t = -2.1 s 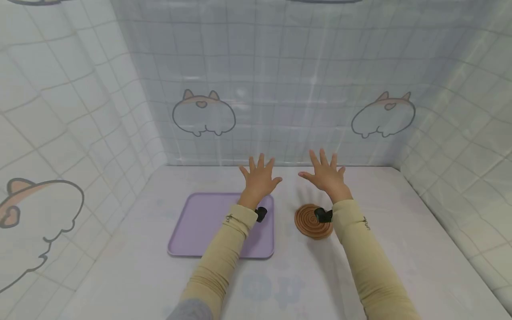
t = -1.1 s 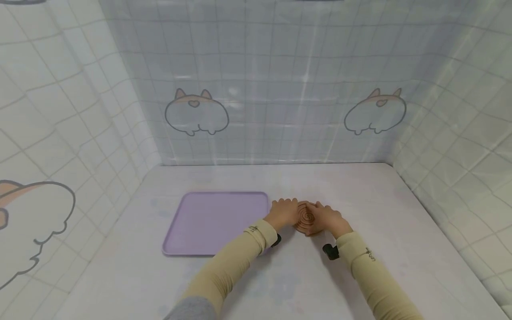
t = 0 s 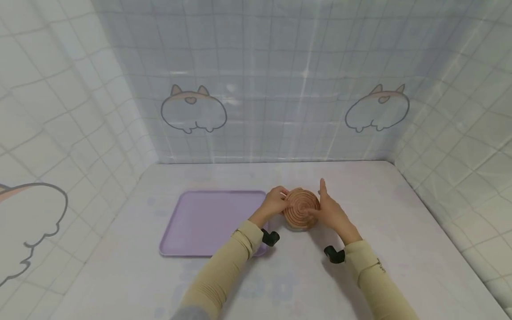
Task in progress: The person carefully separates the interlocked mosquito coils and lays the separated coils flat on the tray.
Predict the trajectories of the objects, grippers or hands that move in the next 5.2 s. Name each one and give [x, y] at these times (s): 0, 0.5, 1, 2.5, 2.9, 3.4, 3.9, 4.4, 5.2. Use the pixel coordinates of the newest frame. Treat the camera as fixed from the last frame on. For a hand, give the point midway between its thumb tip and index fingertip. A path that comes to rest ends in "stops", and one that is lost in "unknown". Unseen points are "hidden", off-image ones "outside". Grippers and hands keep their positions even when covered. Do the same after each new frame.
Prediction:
brown spiral mosquito coil: [301, 208] [282, 181] [272, 174] [271, 177] stops
brown spiral mosquito coil: [301, 208] [282, 181] [272, 174] [271, 178] [270, 179] [269, 179] [266, 179] [267, 179] [271, 180]
left hand: [285, 201] [260, 181] [248, 177] [246, 175] [245, 174] [254, 175] [256, 179] [253, 174] [258, 179]
right hand: [308, 197] [290, 182] [286, 178] [286, 182] [279, 183] [277, 186] [271, 186] [272, 182] [275, 182]

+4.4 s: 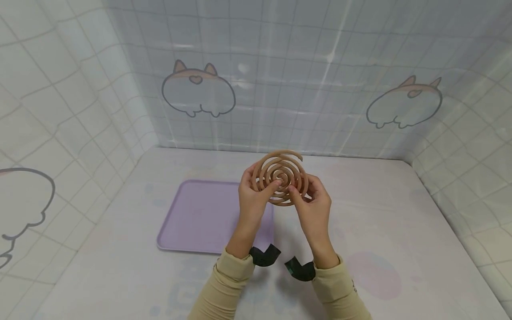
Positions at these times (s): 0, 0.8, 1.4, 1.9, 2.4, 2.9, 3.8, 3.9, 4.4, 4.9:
brown spiral mosquito coil: [279, 177] [283, 179] [283, 181] [284, 182] [283, 181] [284, 180] [276, 186] [273, 185] [273, 180] [269, 177]
brown spiral mosquito coil: [282, 180] [287, 182] [286, 185] [289, 184] [289, 186] [292, 187] [292, 194] [294, 193] [302, 190] [296, 186]
left hand: [264, 172] [270, 177] [271, 180] [271, 180] [270, 181] [271, 179] [270, 175] [268, 177] [258, 179] [253, 176]
right hand: [286, 183] [290, 184] [288, 187] [291, 188] [291, 189] [289, 186] [290, 190] [292, 189] [301, 186] [301, 182]

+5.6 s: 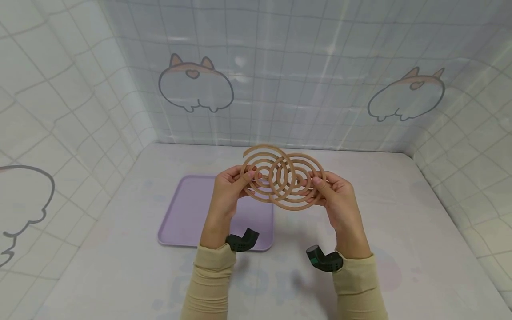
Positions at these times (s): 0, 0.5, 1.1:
brown spiral mosquito coil: [266, 173] [263, 177] [253, 172]
brown spiral mosquito coil: [297, 181] [299, 187] [311, 179]
left hand: [247, 171] [244, 174] [232, 169]
right hand: [306, 177] [306, 181] [318, 175]

